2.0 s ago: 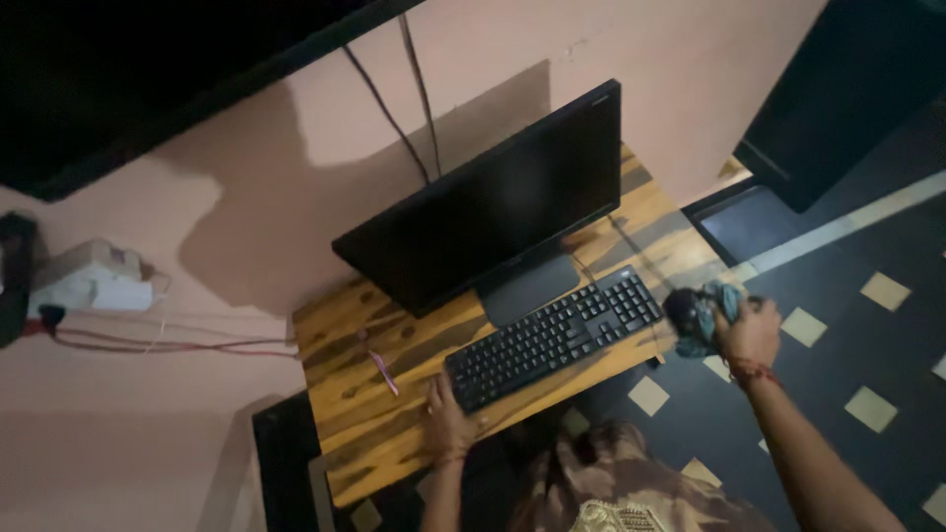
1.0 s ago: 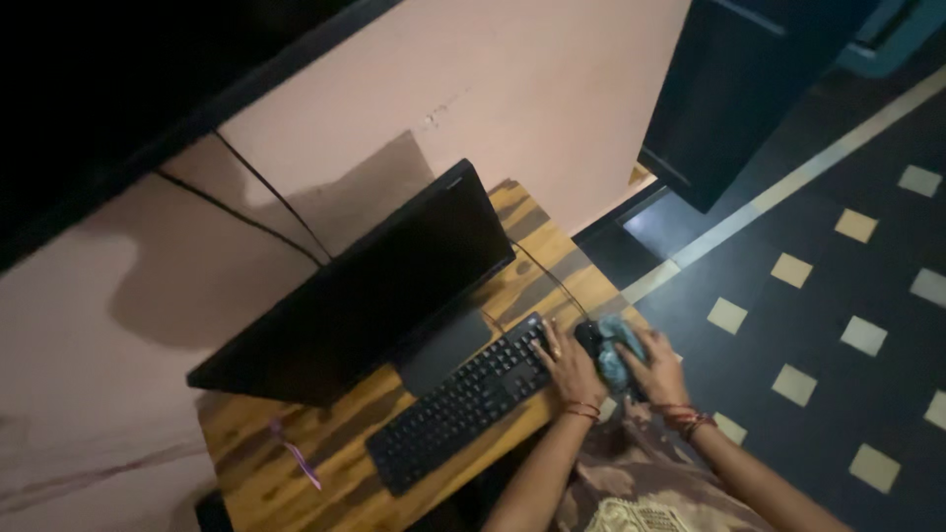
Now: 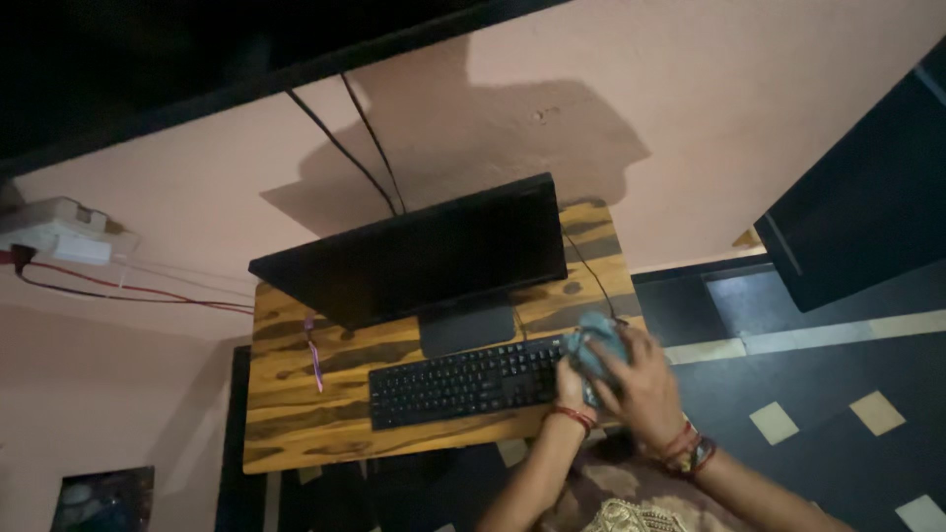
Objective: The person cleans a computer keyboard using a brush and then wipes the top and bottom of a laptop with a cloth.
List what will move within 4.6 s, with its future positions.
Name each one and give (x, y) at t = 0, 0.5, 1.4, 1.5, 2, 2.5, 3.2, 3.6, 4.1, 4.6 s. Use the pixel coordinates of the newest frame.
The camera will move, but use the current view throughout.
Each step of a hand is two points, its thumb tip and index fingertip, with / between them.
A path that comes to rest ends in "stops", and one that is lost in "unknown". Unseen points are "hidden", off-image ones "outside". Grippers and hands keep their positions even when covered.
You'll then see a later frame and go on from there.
blue-green cloth: (594, 349) (576, 326) (602, 304) (603, 314) (586, 260) (633, 205) (492, 202) (325, 253) (469, 217) (311, 284)
black wired mouse: (601, 341) (588, 297) (583, 320) (580, 325) (594, 362) (617, 371) (597, 364) stops
left hand: (578, 341)/(601, 335) (562, 292)/(599, 299) (587, 306)/(598, 301) (586, 314)/(595, 312) (598, 350)/(601, 337) (619, 355)/(610, 343) (494, 328)/(499, 323) (254, 288)/(264, 273) (222, 265)/(239, 249) (234, 262)/(264, 248)
right hand: (595, 378)/(590, 339) (583, 355)/(567, 321) (597, 278)/(603, 268) (591, 284)/(586, 292) (587, 231)/(582, 240) (634, 189)/(645, 185) (502, 224)/(487, 174) (330, 285)/(310, 241) (467, 236)/(472, 206) (316, 310)/(306, 285)

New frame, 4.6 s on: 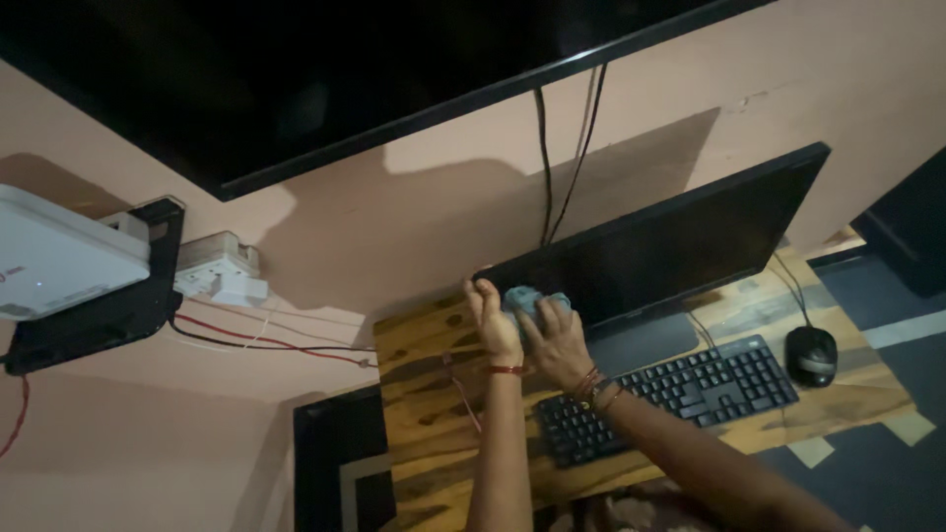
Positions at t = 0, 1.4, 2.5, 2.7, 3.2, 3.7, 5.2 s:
blue-green cloth: (529, 303) (723, 293) (756, 295) (816, 299) (812, 236) (796, 249) (728, 393)
black keyboard: (668, 400) (668, 400) (668, 400) (668, 400) (668, 400) (668, 400) (590, 467)
left hand: (478, 281)/(489, 267) (476, 287)/(488, 280) (494, 303)/(468, 300) (566, 351)/(543, 334) (479, 313)/(466, 311) (523, 329)/(481, 329) outside/(538, 455)
right hand: (534, 331)/(527, 303) (707, 306)/(718, 288) (768, 291)/(768, 278) (855, 285)/(853, 280) (835, 213)/(805, 196) (793, 226)/(799, 206) (725, 394)/(707, 357)

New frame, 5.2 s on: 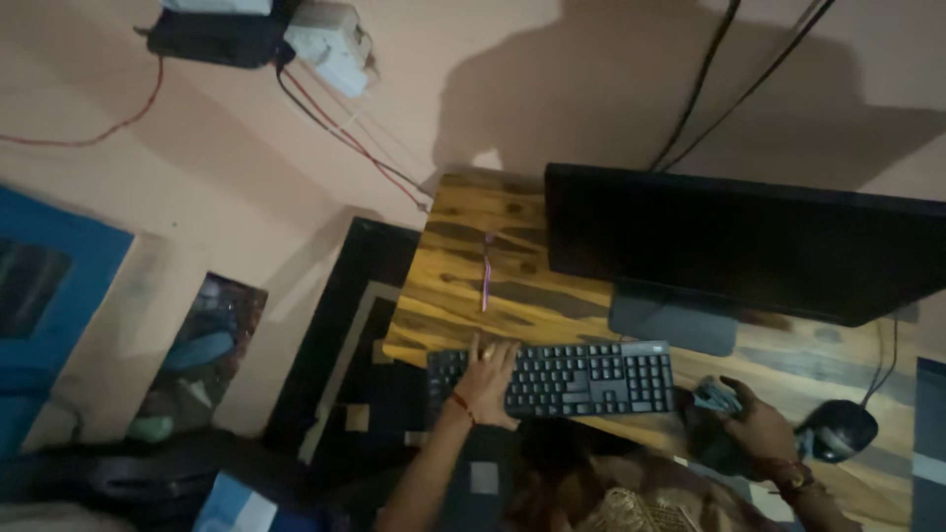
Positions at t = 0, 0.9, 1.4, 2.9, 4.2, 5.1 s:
blue-green cloth: (718, 414) (689, 502) outside outside (869, 321) (690, 517)
black keyboard: (548, 381) (699, 384) (787, 389) (819, 375) (801, 345) (801, 345)
black Acer monitor: (746, 244) (746, 244) (746, 244) (746, 244) (705, 225) (648, 304)
left hand: (514, 427)/(513, 343) (687, 429)/(654, 342) (820, 416)/(723, 351) (838, 393)/(742, 354) (556, 134)/(558, 126) (619, 94)/(634, 101)
right hand: (715, 413)/(726, 375) (706, 489)/(717, 490) outside outside (912, 286)/(913, 288) (675, 518)/(708, 472)

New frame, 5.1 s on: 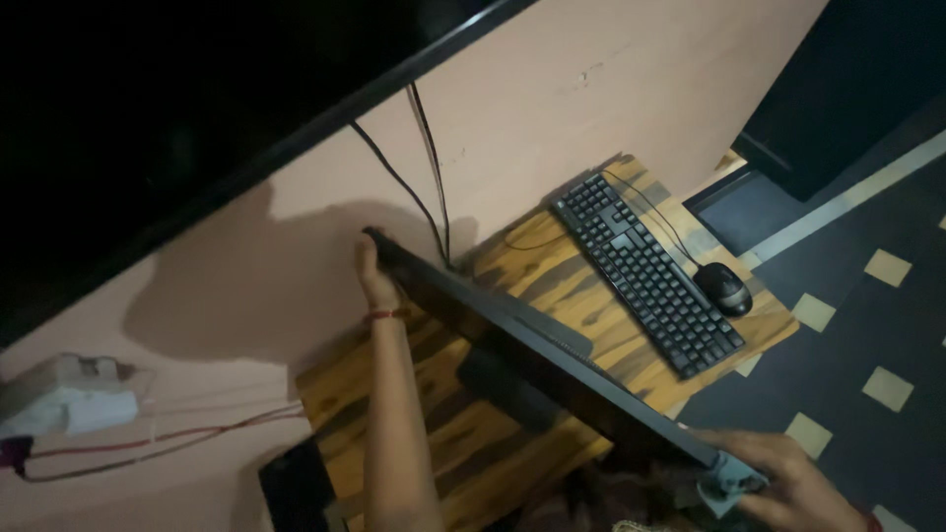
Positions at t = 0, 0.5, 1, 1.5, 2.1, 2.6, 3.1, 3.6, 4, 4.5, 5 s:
blue-green cloth: (727, 482) (680, 372) (509, 311) (687, 426) (417, 265) (686, 418) (656, 395) (633, 439) (651, 464) (647, 481) outside
black Acer monitor: (540, 362) (525, 344) (531, 358) (527, 358) (526, 338) (518, 354) (507, 342) (498, 342) (495, 348) (491, 390) (461, 406)
left hand: (362, 239)/(378, 230) (552, 306)/(462, 310) (535, 357)/(491, 335) (529, 356)/(489, 334) (530, 338)/(480, 319) (500, 352)/(462, 323) (548, 395)/(533, 380) (475, 357)/(501, 328) (486, 363)/(504, 332) (443, 436)/(446, 396) (457, 430)/(413, 397)
right hand: (722, 496)/(699, 431) (704, 363)/(691, 356) (534, 315)/(504, 296) (699, 440)/(664, 422) (437, 261)/(422, 240) (710, 422)/(674, 410) (668, 417)/(643, 388) (639, 474)/(618, 411) (658, 525)/(626, 468) (649, 523)/(614, 515) outside

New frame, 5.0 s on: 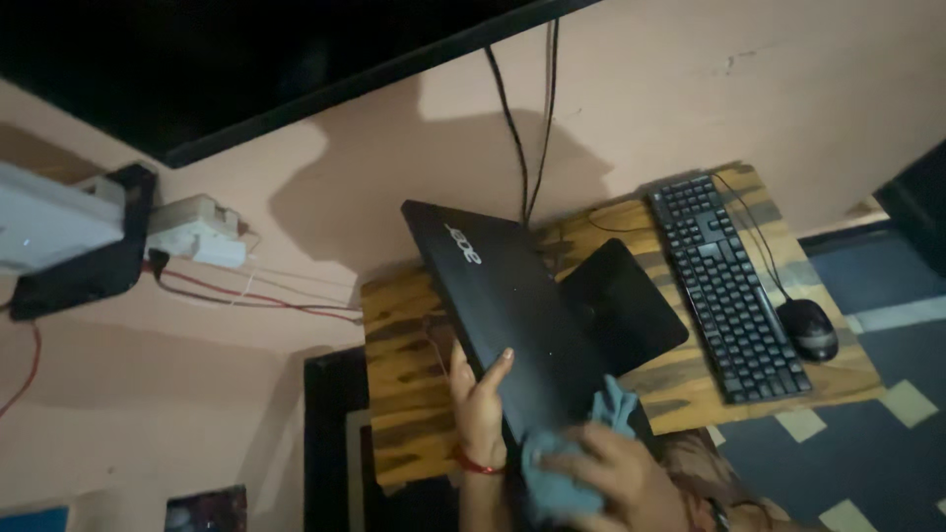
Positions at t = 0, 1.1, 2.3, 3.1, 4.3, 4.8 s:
blue-green cloth: (569, 463) (554, 336) (577, 416) (547, 380) (513, 287) (483, 323)
black Acer monitor: (517, 337) (492, 370) (479, 374) (479, 374) (489, 379) (490, 362)
left hand: (510, 351)/(480, 313) (450, 356)/(455, 330) (422, 377)/(429, 346) (421, 388)/(428, 354) (459, 377)/(439, 329) (466, 360)/(443, 316)
right hand: (569, 516)/(545, 461) (553, 361)/(544, 341) (571, 415)/(580, 384) (549, 416)/(541, 385) (509, 299)/(501, 277) (483, 352)/(465, 320)

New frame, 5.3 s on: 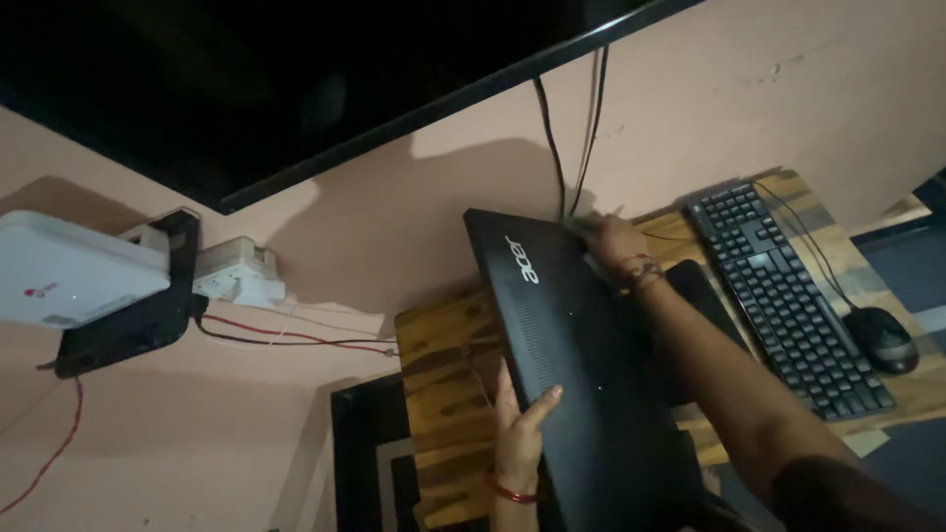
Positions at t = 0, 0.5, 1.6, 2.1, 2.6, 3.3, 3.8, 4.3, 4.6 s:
blue-green cloth: (588, 233) (551, 270) (674, 404) (707, 434) (671, 282) (703, 288) (746, 359) (730, 320) (762, 398)
black Acer monitor: (584, 377) (594, 376) (590, 384) (597, 379) (612, 382) (676, 342) (699, 336) (706, 329) (703, 328)
left hand: (558, 386)/(526, 340) (563, 383)/(526, 345) (561, 391)/(537, 352) (590, 377)/(555, 329) (610, 383)/(563, 334) (715, 356)/(647, 304) (743, 349)/(679, 295) stops
right hand: (579, 229)/(583, 227) (543, 296)/(531, 272) (680, 441)/(666, 405) (697, 476)/(689, 451) (682, 302)/(654, 282) (682, 329)/(674, 320) (725, 401)/(711, 390) (698, 353)/(691, 337) (735, 434)/(726, 413)

